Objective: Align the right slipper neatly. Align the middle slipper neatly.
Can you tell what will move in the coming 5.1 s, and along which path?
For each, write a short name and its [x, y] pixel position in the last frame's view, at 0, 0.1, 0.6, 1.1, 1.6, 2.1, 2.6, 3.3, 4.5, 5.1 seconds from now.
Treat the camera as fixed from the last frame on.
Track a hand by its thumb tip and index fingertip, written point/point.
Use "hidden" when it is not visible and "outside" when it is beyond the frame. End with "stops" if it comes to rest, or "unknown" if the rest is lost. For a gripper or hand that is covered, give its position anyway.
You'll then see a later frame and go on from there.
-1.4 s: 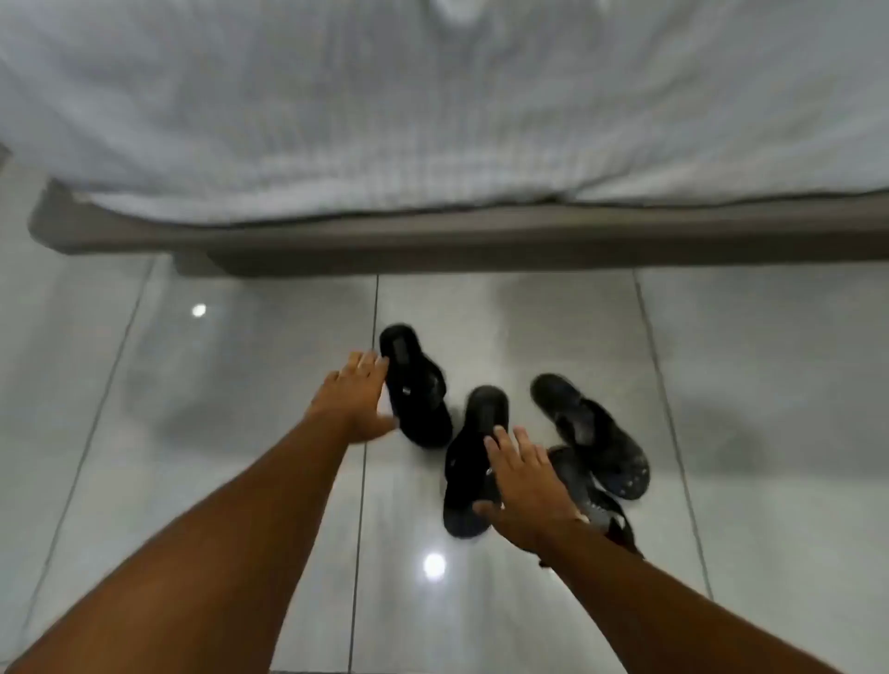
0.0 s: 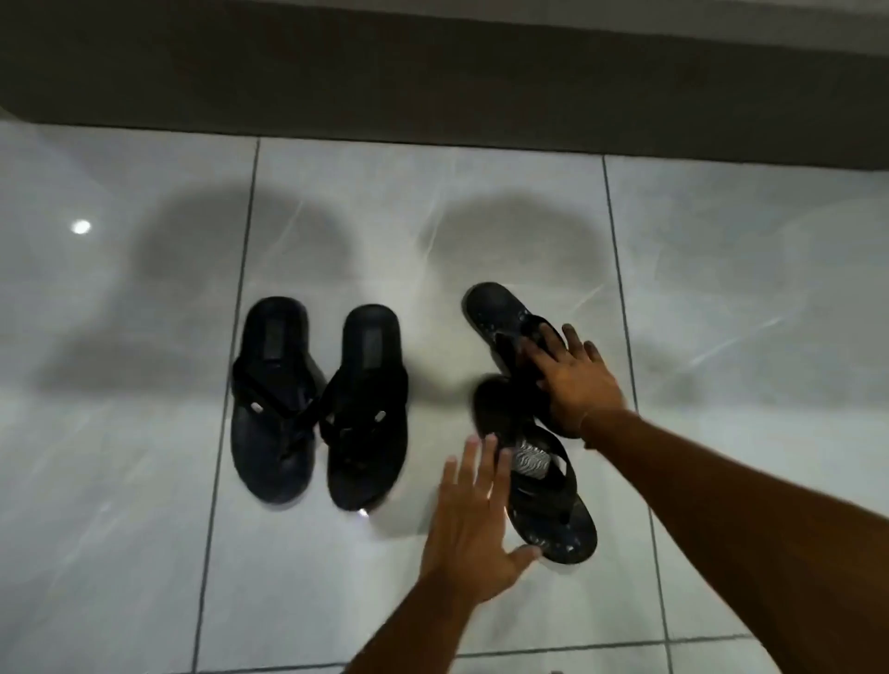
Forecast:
black flip-flop with silver stud: [274, 400] [274, 400] [274, 400] [274, 400] [274, 400] [274, 400] [274, 400] [272, 398] [111, 440] [98, 445]
black flip-flop with silver stud: [367, 407] [367, 407] [367, 407] [367, 407] [367, 407] [367, 407] [367, 407] [358, 406] [193, 439] [181, 443]
black flip-flop with patterned sole: [535, 470] [535, 470] [592, 435] [597, 433] [698, 470] [708, 461] [698, 452] [644, 438] stops
black flip-flop with patterned sole: [525, 352] [526, 354] [616, 422] [622, 426] [710, 459] [721, 438] [720, 427] hidden hidden hidden
left hand: [542, 543]/[504, 444] [574, 531]/[535, 437] [561, 478]/[570, 396] [550, 483]/[557, 386] [658, 518]/[656, 427] [684, 512]/[672, 420] [691, 506]/[678, 408] [272, 464]/[272, 371] [90, 525]/[111, 424] [73, 531]/[95, 428]
right hand: [543, 382]/[524, 333] [549, 390]/[526, 352] [622, 462]/[615, 423] [618, 473]/[632, 423] [726, 517]/[722, 468] [737, 497]/[732, 452] [741, 496]/[738, 436] [361, 471]/[373, 386] [189, 513]/[208, 429] [167, 515]/[193, 428]

